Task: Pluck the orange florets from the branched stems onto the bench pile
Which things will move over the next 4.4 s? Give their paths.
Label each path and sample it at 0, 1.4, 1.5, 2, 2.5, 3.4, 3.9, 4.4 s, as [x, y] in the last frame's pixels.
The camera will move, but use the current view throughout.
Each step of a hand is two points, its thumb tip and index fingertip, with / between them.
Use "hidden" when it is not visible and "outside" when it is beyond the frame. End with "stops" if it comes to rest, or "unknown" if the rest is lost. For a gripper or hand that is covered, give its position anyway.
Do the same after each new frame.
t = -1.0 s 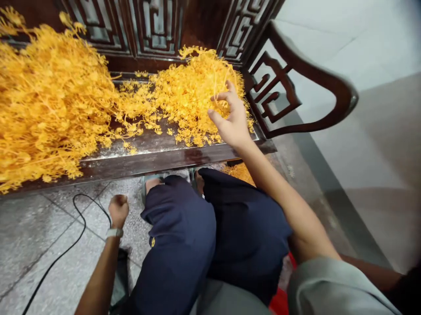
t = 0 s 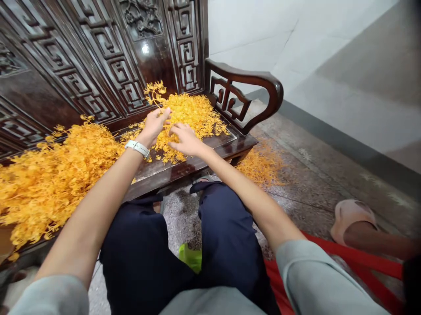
long branched orange stem: hidden [159, 165] [158, 164] [151, 158] [143, 160] [143, 165] [145, 166] [161, 158]
left hand: [170, 107]/[171, 115] [167, 136]/[160, 151] [168, 138]/[158, 152] [170, 154]/[154, 158] [163, 149]/[150, 155] [156, 142]/[153, 150] [153, 140]/[153, 130] [171, 140]/[168, 135]

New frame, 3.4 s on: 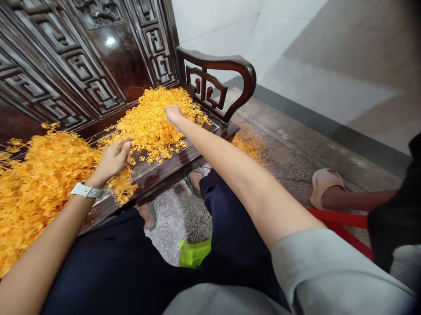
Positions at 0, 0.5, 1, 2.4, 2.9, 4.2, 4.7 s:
long branched orange stem: [124, 171] [128, 171] [142, 160] [132, 157] [103, 126] [119, 140] [103, 145]
left hand: [133, 143]/[133, 153] [131, 142]/[129, 130] [150, 139]/[147, 134] [137, 138]/[137, 146] [111, 118]/[109, 119] [134, 135]/[131, 143] [115, 136]/[117, 146]
right hand: [164, 113]/[163, 114] [128, 108]/[136, 121] unknown

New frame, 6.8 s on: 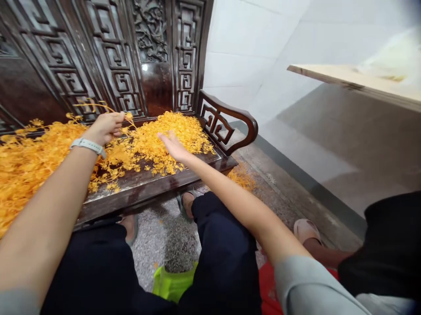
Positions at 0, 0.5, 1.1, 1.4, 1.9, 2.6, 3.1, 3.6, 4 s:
long branched orange stem: [113, 112] [151, 112] [111, 101] [114, 97] [123, 98] [131, 102] [134, 108] [121, 101] [141, 100]
left hand: [126, 116]/[121, 121] [164, 127]/[156, 133] [129, 105]/[131, 112] [136, 103]/[136, 112] [143, 105]/[138, 111] [138, 97]/[141, 106] [151, 115]/[147, 115] [116, 96]/[114, 97] [144, 94]/[145, 98]
right hand: [152, 144]/[157, 146] [162, 126]/[170, 120] [118, 169]/[110, 171] [154, 127]/[163, 112] [139, 136]/[142, 143] [150, 129]/[157, 124] [144, 125]/[151, 140] [156, 120]/[154, 129] [146, 126]/[148, 140]

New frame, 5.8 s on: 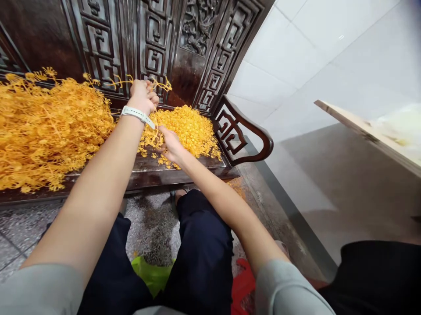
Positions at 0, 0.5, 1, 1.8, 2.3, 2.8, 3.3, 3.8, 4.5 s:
long branched orange stem: [146, 84] [131, 78] [110, 71] [263, 173] [308, 181] hidden hidden hidden hidden
short orange floret sprig: [154, 138] [148, 130] [153, 164] hidden hidden hidden hidden [149, 128] [170, 135]
right hand: [158, 123]/[161, 130] [146, 129]/[156, 140] [154, 146]/[159, 160] unknown

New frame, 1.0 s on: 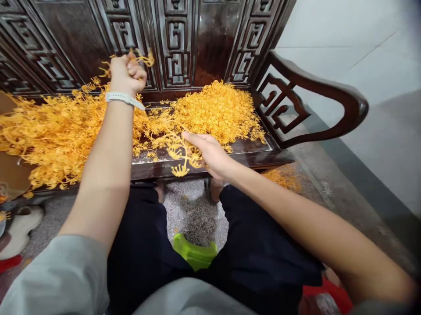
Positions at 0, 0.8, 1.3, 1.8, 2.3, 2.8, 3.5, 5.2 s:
long branched orange stem: [132, 61] [340, 154] outside hidden hidden hidden hidden hidden
short orange floret sprig: [180, 152] hidden hidden hidden hidden [175, 115] [197, 119] hidden
left hand: [132, 22]/[134, 60] [335, 138]/[367, 134] [364, 171]/outside [357, 166]/[387, 154] [228, 85]/[217, 79] [172, 93]/[176, 107] [209, 106]/[198, 118] [224, 92]/[216, 99]

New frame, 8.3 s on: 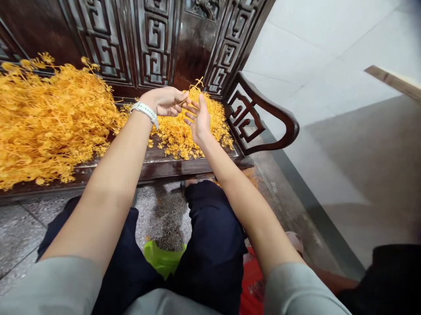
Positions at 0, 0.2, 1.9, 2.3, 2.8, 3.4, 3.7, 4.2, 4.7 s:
short orange floret sprig: [192, 91] [193, 108] hidden hidden hidden hidden hidden hidden hidden
small orange floret: [148, 238] [148, 238] [148, 238] [148, 238] [167, 214] [191, 186] hidden hidden hidden
left hand: [188, 94]/[183, 95] [189, 107]/[184, 101] [162, 229]/[159, 224] unknown

